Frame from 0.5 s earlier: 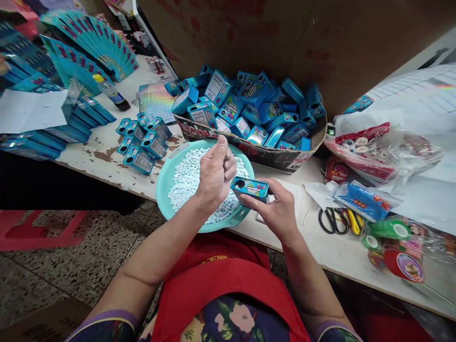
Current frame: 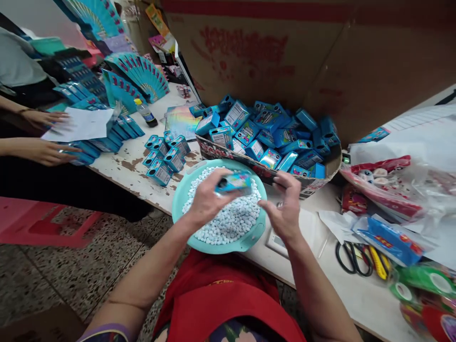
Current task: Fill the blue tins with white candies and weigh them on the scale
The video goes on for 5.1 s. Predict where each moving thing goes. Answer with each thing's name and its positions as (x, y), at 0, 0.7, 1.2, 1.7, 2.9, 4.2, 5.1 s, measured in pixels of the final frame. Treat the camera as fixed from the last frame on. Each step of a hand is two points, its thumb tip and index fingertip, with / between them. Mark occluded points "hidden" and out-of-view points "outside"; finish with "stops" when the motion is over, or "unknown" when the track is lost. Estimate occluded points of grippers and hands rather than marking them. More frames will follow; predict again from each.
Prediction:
blue candy tin: (234, 183) (165, 174) stops
blue candy tin: hidden (261, 144) (295, 175) (294, 217) (294, 220) (234, 196) (238, 193)
left hand: (239, 190)/(232, 173) (169, 177)/(156, 168) (242, 191)/(235, 187) (239, 194)/(234, 194) (220, 184)/(219, 186) (228, 162)/(220, 165) (232, 165)/(228, 168)
right hand: (259, 199)/(276, 176) (245, 155)/(249, 144) (294, 180)/(299, 166) (309, 208)/(298, 204) (310, 214)/(285, 198) (224, 202)/(230, 189) (227, 200)/(234, 186)

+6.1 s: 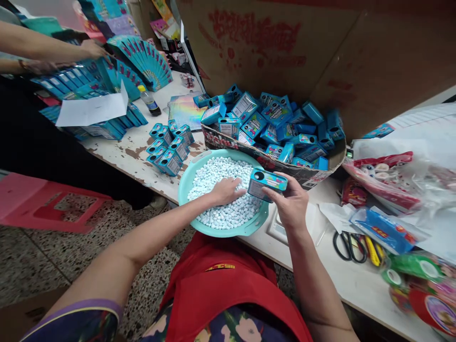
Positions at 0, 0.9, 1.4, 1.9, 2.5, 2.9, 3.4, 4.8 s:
blue candy tin: (267, 184) (242, 182) (244, 181) (247, 182) (247, 183) (255, 182) (307, 200) (305, 209)
right hand: (261, 186)/(270, 173) (233, 186)/(240, 174) (234, 187)/(241, 174) (237, 186)/(244, 174) (240, 187)/(247, 175) (252, 188)/(260, 174) (310, 203)/(320, 195) (345, 240)/(348, 239)

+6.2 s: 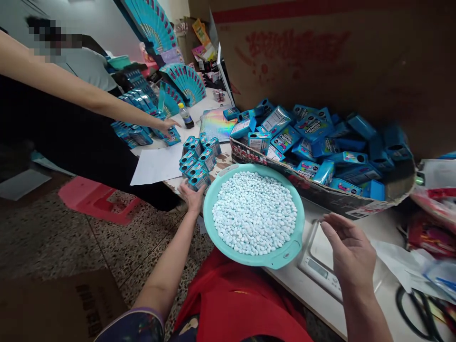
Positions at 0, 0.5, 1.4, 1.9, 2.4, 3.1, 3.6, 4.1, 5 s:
blue candy tin: (199, 180) (199, 161) stops
blue candy tin: hidden hidden (302, 143) (300, 233) (275, 211) (274, 204) (271, 206) (272, 206) (275, 207)
left hand: (206, 186)/(187, 178) (207, 167)/(180, 160) (260, 214)/(245, 194) (264, 197)/(257, 195) (263, 165)/(259, 171) (269, 163)/(260, 169) (275, 166)/(263, 173) (277, 168)/(266, 175) (278, 167)/(272, 176)
right hand: (321, 223)/(330, 215) (337, 227)/(347, 221) (294, 146)/(308, 136) (303, 222)/(303, 217) (266, 215)/(273, 203) (265, 209)/(272, 197) (265, 210)/(272, 198) (265, 212)/(271, 200) (267, 213)/(274, 200)

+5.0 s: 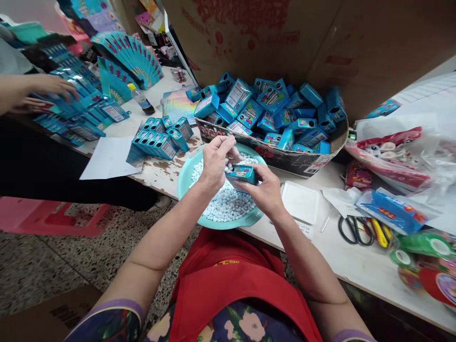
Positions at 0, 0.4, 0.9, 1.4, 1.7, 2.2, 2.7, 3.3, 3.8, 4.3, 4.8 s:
blue candy tin: (241, 174) (243, 175) (261, 176) (251, 176) (236, 177) (235, 176) (237, 178) (238, 176) (238, 175) (305, 188) (308, 195)
left hand: (236, 134)/(232, 144) (240, 136)/(239, 144) (245, 182)/(243, 181) (225, 151)/(223, 161) (221, 136)/(217, 147) (224, 137)/(219, 150) (231, 133)/(224, 147) (231, 131)/(225, 147) (227, 123)/(218, 142) (237, 202)/(236, 184) (232, 184)/(230, 184)
right hand: (234, 180)/(240, 168) (238, 182)/(243, 168) (255, 182)/(265, 168) (245, 183)/(252, 170) (231, 183)/(236, 171) (229, 182)/(233, 171) (231, 182)/(236, 172) (233, 183)/(239, 172) (235, 183)/(243, 169) (303, 192)/(315, 182) (333, 204)/(347, 196)

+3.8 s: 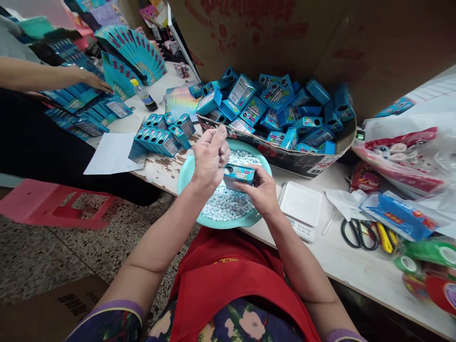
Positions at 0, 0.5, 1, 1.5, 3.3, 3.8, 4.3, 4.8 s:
blue candy tin: (239, 175) (309, 190) (312, 197) (312, 197) hidden (174, 149) stops
blue candy tin: hidden hidden hidden hidden (240, 122) (231, 111) (232, 107) (310, 199)
left hand: (229, 120)/(220, 141) (238, 202)/(238, 183) (234, 183)/(232, 183) (239, 167)/(230, 171) unknown
right hand: (236, 183)/(245, 169) (307, 194)/(320, 185) (338, 208)/(353, 200) (351, 221)/(357, 218) (241, 121)/(243, 111) (230, 119)/(227, 103) (234, 114)/(227, 96) (313, 207)/(326, 200)

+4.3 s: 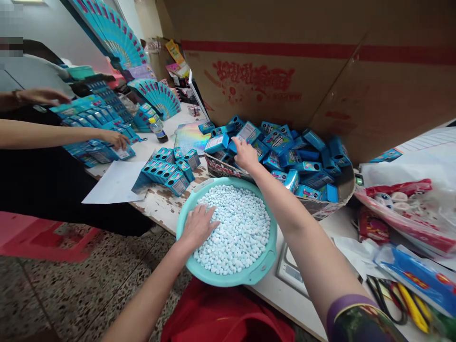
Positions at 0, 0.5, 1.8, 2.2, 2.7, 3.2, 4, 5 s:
blue candy tin: (237, 149) (320, 252) (355, 325) (354, 326) (355, 325) outside (394, 326) (394, 326)
left hand: (216, 221)/(215, 209) (225, 223)/(223, 209) (239, 234)/(242, 221) (236, 234)/(239, 222) (237, 236)/(240, 224) (237, 235)/(237, 223) (237, 237)/(239, 225) (244, 236)/(243, 221)
right hand: (239, 155)/(233, 139) (325, 266)/(338, 255) (356, 333)/(353, 312) (354, 331)/(348, 309) (358, 327)/(349, 307) outside (273, 228)/(264, 226) (318, 264)/(317, 251)

